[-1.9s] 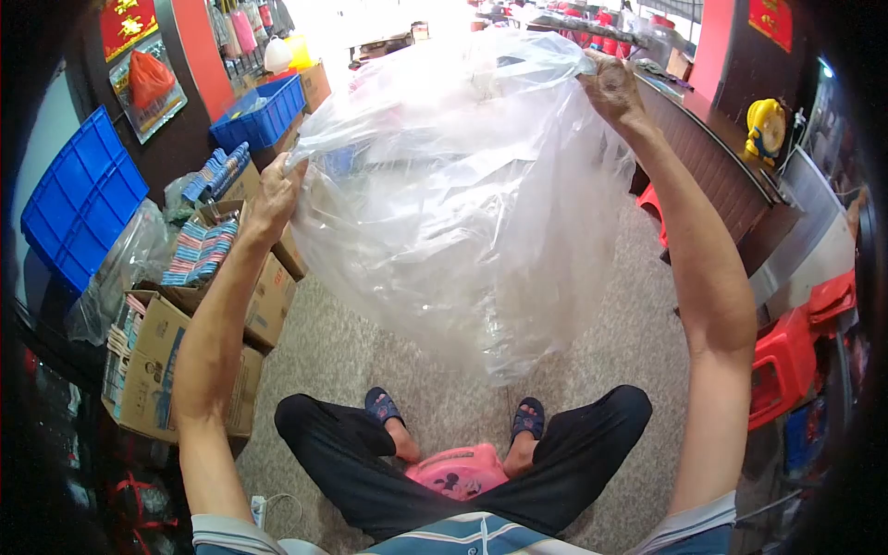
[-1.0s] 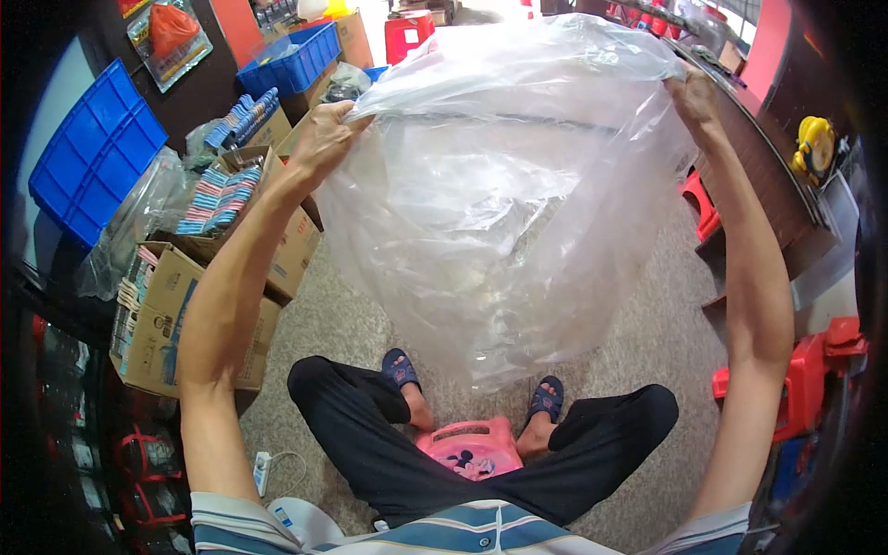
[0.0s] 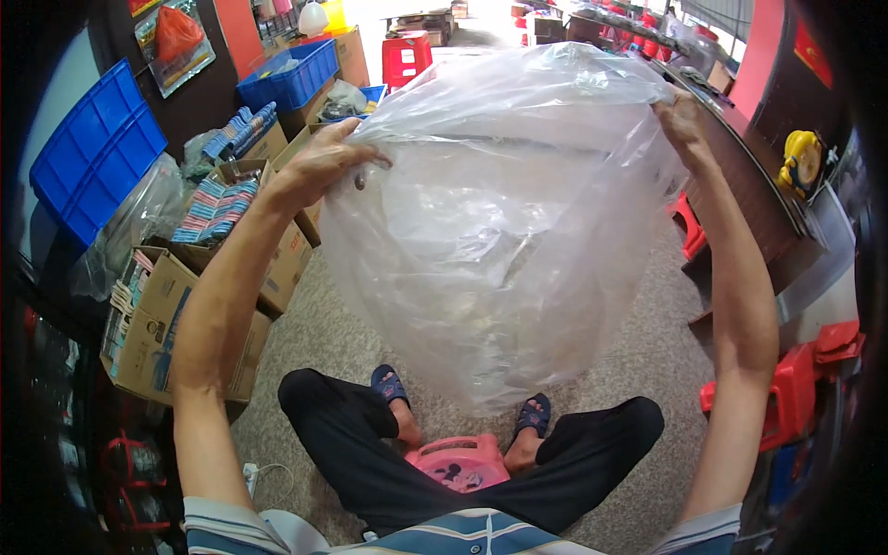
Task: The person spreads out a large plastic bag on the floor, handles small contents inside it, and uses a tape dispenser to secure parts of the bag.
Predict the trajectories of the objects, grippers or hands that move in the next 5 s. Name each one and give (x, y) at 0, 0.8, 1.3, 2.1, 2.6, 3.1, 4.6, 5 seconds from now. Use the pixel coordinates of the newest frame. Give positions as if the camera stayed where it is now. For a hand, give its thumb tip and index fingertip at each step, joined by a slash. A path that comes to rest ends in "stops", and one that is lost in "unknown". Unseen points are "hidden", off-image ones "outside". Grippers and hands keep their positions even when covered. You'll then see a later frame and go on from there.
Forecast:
large clear plastic bag: (497, 222) (508, 291) (506, 295) (505, 296) (505, 296) (515, 298) (512, 302) (511, 312)
left hand: (386, 146)/(387, 138) (497, 356)/(518, 324) (508, 375)/(535, 343) (514, 375)/(541, 338) (516, 373)/(541, 333) (512, 386)/(514, 340) (446, 341)/(429, 320) (459, 367)/(437, 358)
right hand: (647, 93)/(646, 90) (561, 279)/(521, 269) (572, 283)/(523, 289) (586, 277)/(530, 274) (598, 280)/(549, 278) (616, 283)/(575, 270) (604, 280)/(563, 266) (593, 293)/(547, 284)

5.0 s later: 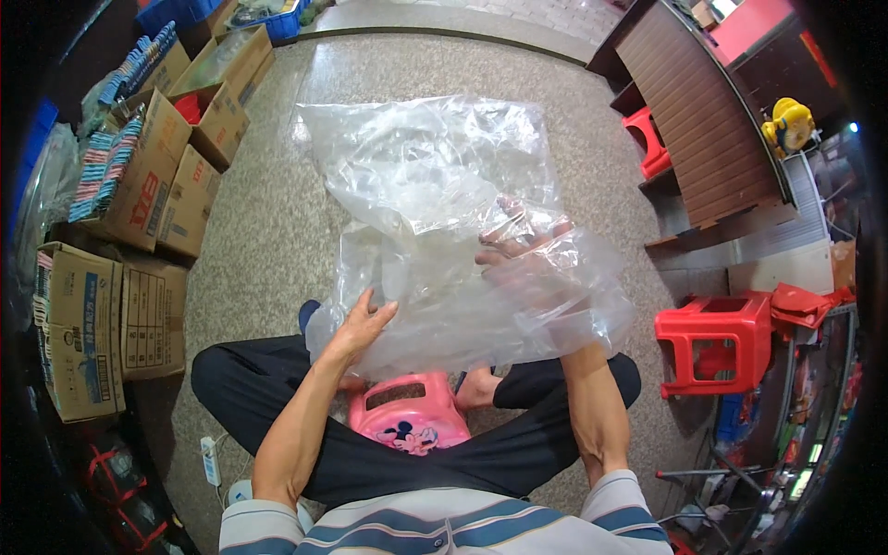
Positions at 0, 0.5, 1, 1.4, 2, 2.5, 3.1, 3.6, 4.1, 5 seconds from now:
large clear plastic bag: (455, 239) (446, 239) (459, 239) (473, 206) (445, 87) (404, 170) (380, 227) (395, 241) (391, 241) (398, 253)
left hand: (395, 306)/(368, 291) (369, 297)/(364, 291) (384, 322)/(347, 305) (374, 238)/(381, 239) (235, 109)/(238, 107) (297, 227)/(288, 223) (381, 319)/(397, 283) (391, 316)/(410, 287) (397, 321)/(412, 293) (370, 295)/(376, 278)
right hand: (566, 224)/(506, 209) (569, 221)/(504, 210) (576, 232)/(521, 217) (584, 129)/(544, 120) (637, 66)/(560, 51) (487, 192)/(439, 195) (454, 238)/(442, 239) (496, 273)/(502, 268) (424, 284)/(417, 271) (433, 306)/(426, 288)

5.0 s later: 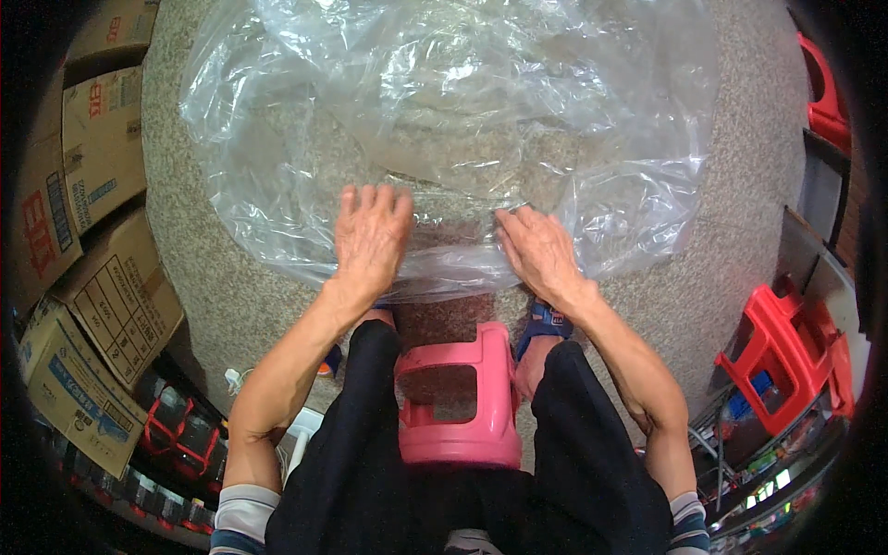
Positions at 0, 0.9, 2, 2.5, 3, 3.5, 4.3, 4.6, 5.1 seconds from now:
left hand: (397, 219)/(407, 184) (421, 258)/(449, 227) (451, 254)/(478, 215) (440, 233)/(469, 198) (428, 210)/(430, 153) (429, 246)/(462, 210) (424, 239)/(448, 202) (431, 237)/(452, 201) (430, 229)/(450, 189)
right hand: (509, 240)/(501, 208) (516, 188)/(512, 139) (519, 189)/(526, 133) (509, 218)/(500, 172) (516, 261)/(496, 224) (505, 242)/(491, 203) (485, 227)/(469, 195) (504, 220)/(490, 187) (513, 212)/(518, 162)

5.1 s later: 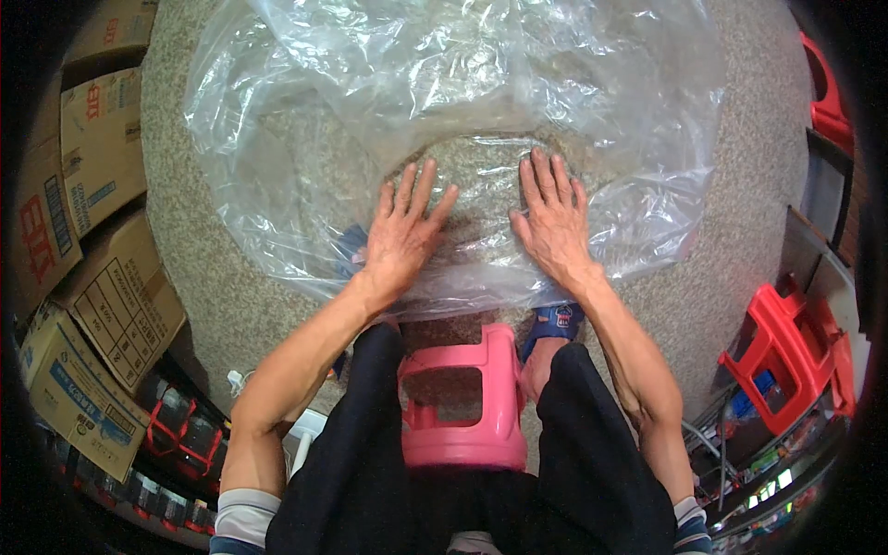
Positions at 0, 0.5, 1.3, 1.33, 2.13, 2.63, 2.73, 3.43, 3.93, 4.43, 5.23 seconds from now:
left hand: (435, 230)/(456, 189) (453, 234)/(473, 201) (464, 228)/(485, 187) (463, 227)/(486, 188) (457, 230)/(480, 194) (456, 228)/(477, 194) (456, 229)/(478, 196) (440, 228)/(471, 193) (445, 255)/(469, 220) (447, 246)/(469, 214) (449, 242)/(470, 208)
right hand: (519, 212)/(524, 163) (515, 233)/(497, 200) (520, 208)/(504, 174) (520, 208)/(504, 174) (506, 182)/(501, 168) (505, 177)/(504, 171) (505, 178)/(505, 171) (515, 254)/(506, 223) (512, 249)/(507, 217) (513, 225)/(506, 191) (506, 220)/(502, 179)

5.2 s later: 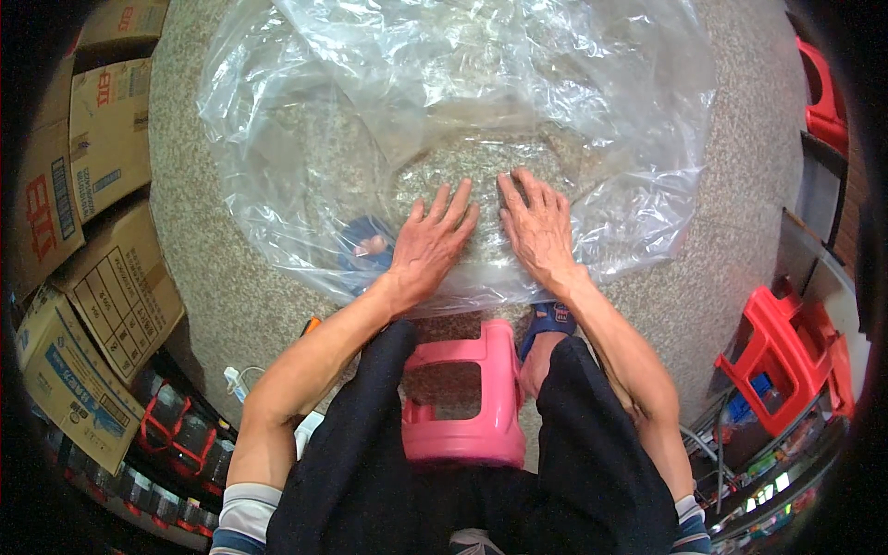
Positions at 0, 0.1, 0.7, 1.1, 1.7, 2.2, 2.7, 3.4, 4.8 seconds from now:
large clear plastic bag: (455, 139) (454, 140) (302, 213) stops
blue and orange tape dispenser: (311, 326) (311, 326) (311, 326) (330, 335) (227, 405) (233, 542) outside (213, 494) (328, 355)
strip of clear tape: hidden hidden hidden hidden hidden hidden (231, 475) (186, 452) (495, 241)
left hand: (452, 238)/(473, 204) (451, 238)/(473, 204) (269, 309)/(279, 321) (352, 346)/(343, 340) (246, 427)/(227, 387) (262, 535)/(229, 499) (269, 553)/(254, 521) (241, 468)/(233, 418) (413, 240)/(416, 223)
right hand: (508, 216)/(504, 176) (509, 216)/(504, 177) (635, 241)/(626, 211) (630, 254)/(622, 213) (244, 465)/(225, 406) (203, 553)/(209, 489) (224, 497)/(235, 465) (200, 451)/(204, 471) (503, 240)/(503, 223)

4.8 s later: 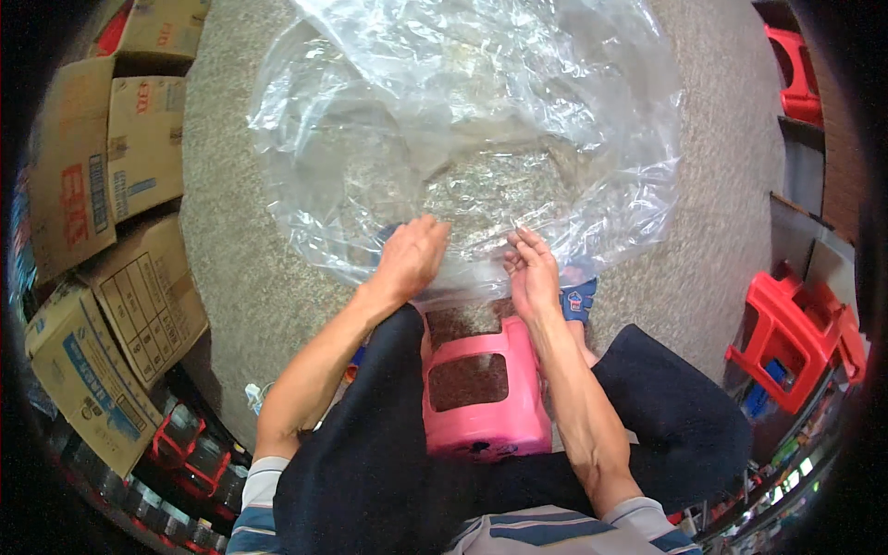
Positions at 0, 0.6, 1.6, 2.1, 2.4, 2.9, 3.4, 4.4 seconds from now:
large clear plastic bag: (469, 139) (473, 154) (473, 162) (473, 164) (475, 163) (473, 166) stops
strip of clear tape: (512, 243) (524, 243) (513, 230) (513, 229) (495, 220) (485, 217) (484, 217) (493, 215)
left hand: (442, 242)/(443, 228) (463, 262)/(482, 234) (470, 195)/(497, 171) (461, 199)/(488, 176) (458, 215)/(477, 197) (455, 213)/(473, 198) (456, 212)/(476, 196) (469, 196)/(493, 175)
right hand: (518, 242)/(517, 228) (541, 245)/(540, 229) (531, 237)/(524, 219) (532, 234)/(526, 216) (515, 227)/(516, 210) (506, 222)/(509, 208) (502, 221)/(506, 208) (504, 230)/(509, 215)

